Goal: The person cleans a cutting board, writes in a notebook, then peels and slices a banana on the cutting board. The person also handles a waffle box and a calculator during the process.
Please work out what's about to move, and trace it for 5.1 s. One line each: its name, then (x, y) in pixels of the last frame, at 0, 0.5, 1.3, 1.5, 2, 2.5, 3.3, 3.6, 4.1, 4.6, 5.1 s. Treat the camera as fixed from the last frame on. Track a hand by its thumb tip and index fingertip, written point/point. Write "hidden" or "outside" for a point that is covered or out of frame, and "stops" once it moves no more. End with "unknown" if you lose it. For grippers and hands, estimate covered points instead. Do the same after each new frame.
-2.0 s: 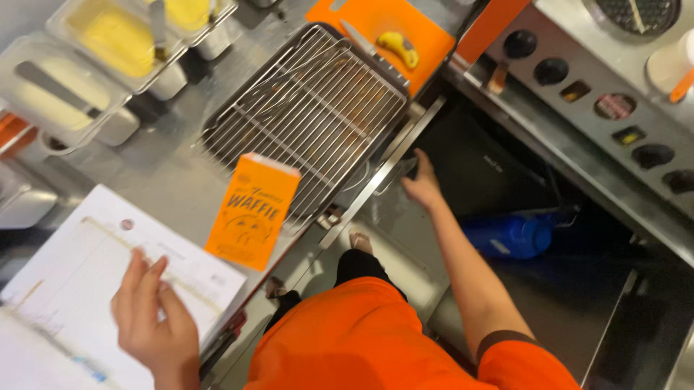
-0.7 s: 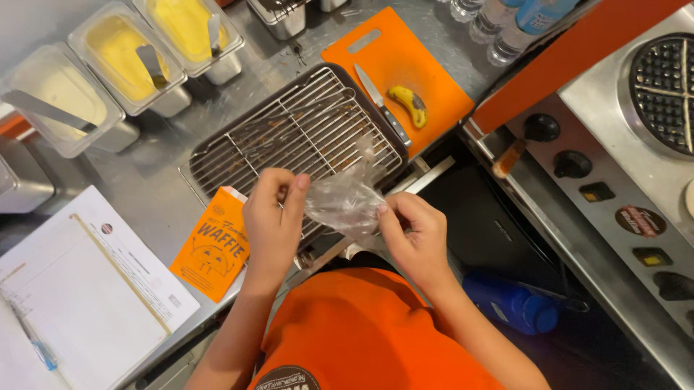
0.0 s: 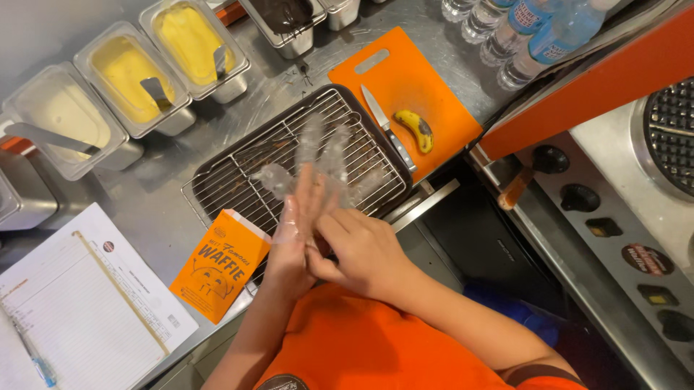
black-handled knife: (388, 129) (388, 129) (404, 118) (389, 132) (388, 124) (402, 123) (405, 133) (408, 136) (411, 134) (416, 130) (413, 136)
left hand: (283, 197)/(307, 169) (253, 88)/(288, 68) (374, 142)/(381, 144) (409, 141)/(413, 146) (399, 139)/(392, 118) (405, 130)/(398, 138) (407, 146)/(399, 159) (403, 163)/(399, 133) (408, 160)/(407, 137) (415, 147)/(410, 133) (410, 144)/(404, 155)
right hand: (313, 248)/(327, 238) (365, 198)/(373, 195) (415, 144)/(416, 127) (404, 166)/(408, 154) (428, 119)/(431, 116) (424, 120)/(428, 106) (422, 115)/(430, 99) (434, 115)/(433, 100) (423, 137)/(421, 123) (424, 136)/(430, 126) (430, 131)/(436, 115)

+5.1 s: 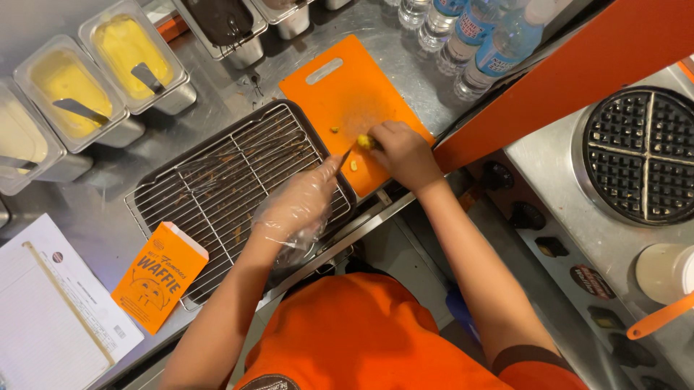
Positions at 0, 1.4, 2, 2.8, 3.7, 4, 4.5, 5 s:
black-handled knife: (343, 159) (361, 160) (368, 118) stops
small banana: (367, 142) (393, 138) (410, 135) (362, 157) (299, 210) (312, 206) (333, 193) (332, 185)
left hand: (334, 171)/(337, 177) (341, 197)/(360, 148) (362, 175)/(366, 133) (357, 169)/(349, 160) (294, 215)/(295, 200) (310, 215)/(309, 201) (304, 189)/(316, 181) (304, 164)/(309, 141)
right hand: (370, 150)/(375, 134) (398, 143)/(403, 113) (429, 137)/(424, 114) (371, 166)/(370, 142) (327, 192)/(324, 173) (335, 194)/(335, 174) (361, 179)/(353, 158) (360, 173)/(349, 155)

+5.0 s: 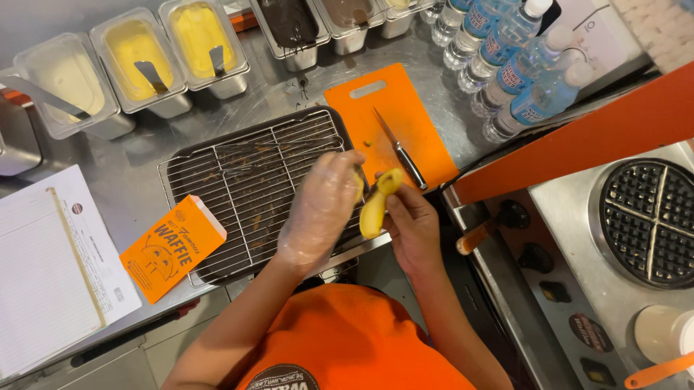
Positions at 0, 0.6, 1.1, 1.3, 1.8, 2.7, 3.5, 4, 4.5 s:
small banana: (377, 203) (378, 206) (379, 206) (378, 206) (379, 206) (395, 196) (399, 190) (392, 186) (393, 168)
left hand: (354, 179)/(364, 159) (375, 192)/(379, 172) (380, 196)/(382, 174) (378, 197)/(379, 176) (372, 191)/(380, 173) (384, 176)/(385, 174) (386, 177)/(390, 168) (393, 163)/(388, 163) (382, 137)/(386, 150)
right hand: (393, 198)/(385, 180) (385, 203)/(383, 189) (384, 205)/(384, 189) (382, 207)/(384, 190) (382, 206)/(384, 188) (406, 193)/(393, 180) (412, 190)/(403, 177) (401, 186)/(393, 172) (407, 168)/(394, 153)

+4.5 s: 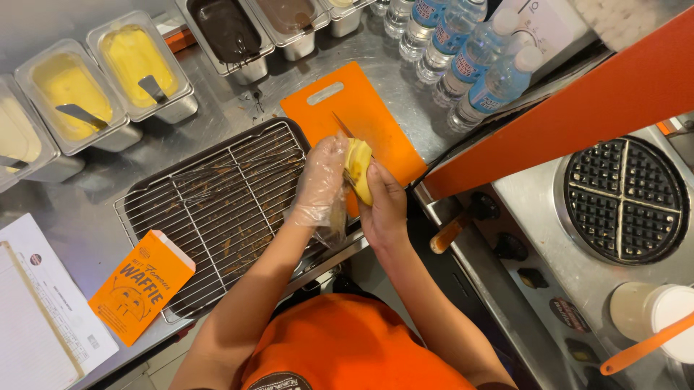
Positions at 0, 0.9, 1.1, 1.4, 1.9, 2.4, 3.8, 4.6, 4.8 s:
black-handled knife: (344, 127) (344, 127) (344, 127) (344, 127) (374, 138) (394, 155) (393, 170) (392, 178) (387, 195)
small banana: (359, 171) (361, 163) (362, 161) (363, 153) (342, 138) (360, 132) (365, 140) stops
banana peel: hidden hidden hidden hidden (336, 123) (357, 114) (347, 149) (327, 206) (314, 220)
left hand: (343, 141)/(350, 153) (347, 147)/(340, 153) (345, 143)/(343, 153) (358, 138)/(354, 145) (337, 117)/(329, 111) (369, 112)/(356, 104) (343, 147)/(344, 145) (340, 196)/(333, 180) (329, 212)/(327, 202)
right hand: (374, 169)/(359, 154) (376, 155)/(362, 142) (378, 152)/(362, 139) (379, 147)/(364, 136) (382, 162)/(387, 152) (393, 185)/(392, 177) (393, 203)/(392, 194) (394, 213)/(392, 203) (386, 227)/(387, 215)

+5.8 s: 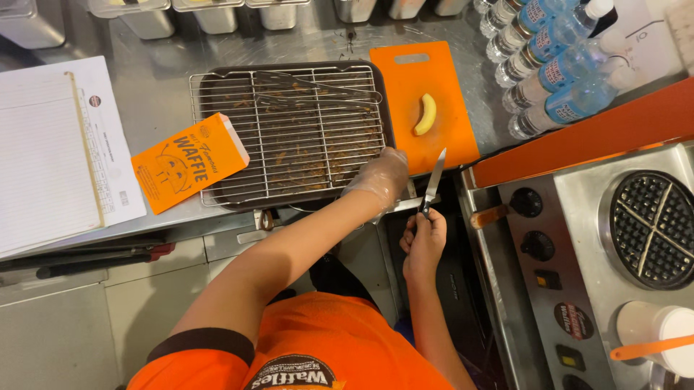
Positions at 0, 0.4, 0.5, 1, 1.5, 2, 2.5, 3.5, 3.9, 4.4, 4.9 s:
black-handled knife: (432, 187) (420, 164) (417, 153) hidden hidden hidden (419, 218) (444, 167) (422, 155) (423, 153) (430, 148)
small banana: (427, 115) (427, 115) (427, 115) (427, 115) (427, 115) (427, 115) (427, 115) (399, 121) (413, 120) (413, 119) (413, 126)
banana peel: (326, 151) (302, 150) (222, 180) outside hidden hidden hidden hidden hidden hidden hidden
left hand: (383, 195)/(387, 179) (310, 131)/(315, 137) (221, 159)/(232, 163) outside outside outside (191, 326)/(194, 320) (415, 98)/(431, 102) (419, 70)/(445, 87) (414, 66)/(443, 86) (415, 74)/(439, 94)
right hand: (421, 214)/(421, 211) (411, 199)/(416, 192) (408, 192)/(411, 187) (381, 162)/(377, 169) (378, 171)/(379, 177) (377, 174)/(382, 177) (423, 212)/(419, 210) (438, 193)/(443, 183) (422, 181)/(436, 165) (424, 178)/(433, 164) (431, 174)/(440, 162)

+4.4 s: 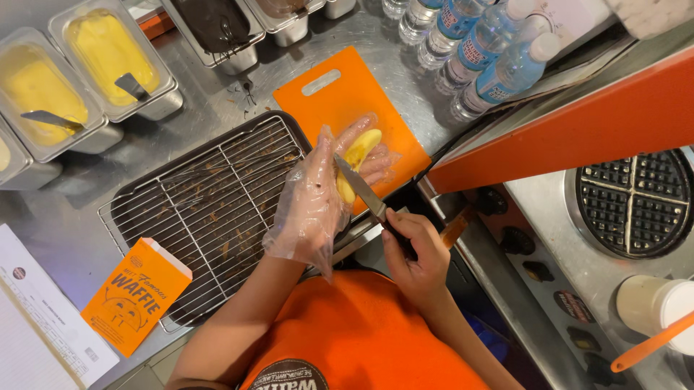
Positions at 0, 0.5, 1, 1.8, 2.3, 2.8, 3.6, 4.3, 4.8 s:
black-handled knife: (375, 204) (381, 198) (385, 193) (417, 183) (354, 212) (165, 304) outside (336, 259) (392, 224)
small banana: (354, 160) (355, 171) (355, 179) (374, 153) (358, 145) (358, 145) (358, 145) (358, 145) (365, 138)
left hand: (320, 131)/(368, 124) (325, 141)/(368, 136) (342, 153)/(372, 142) (365, 145)/(365, 132) (273, 206)/(283, 205) outside outside outside (365, 148)/(356, 143)
right hand: (386, 231)/(390, 216) (392, 226)/(396, 213) (397, 222)/(401, 209) (421, 215)/(431, 203) (371, 242)/(372, 228) (201, 331)/(195, 311) outside (336, 287)/(342, 262) (393, 257)/(399, 231)

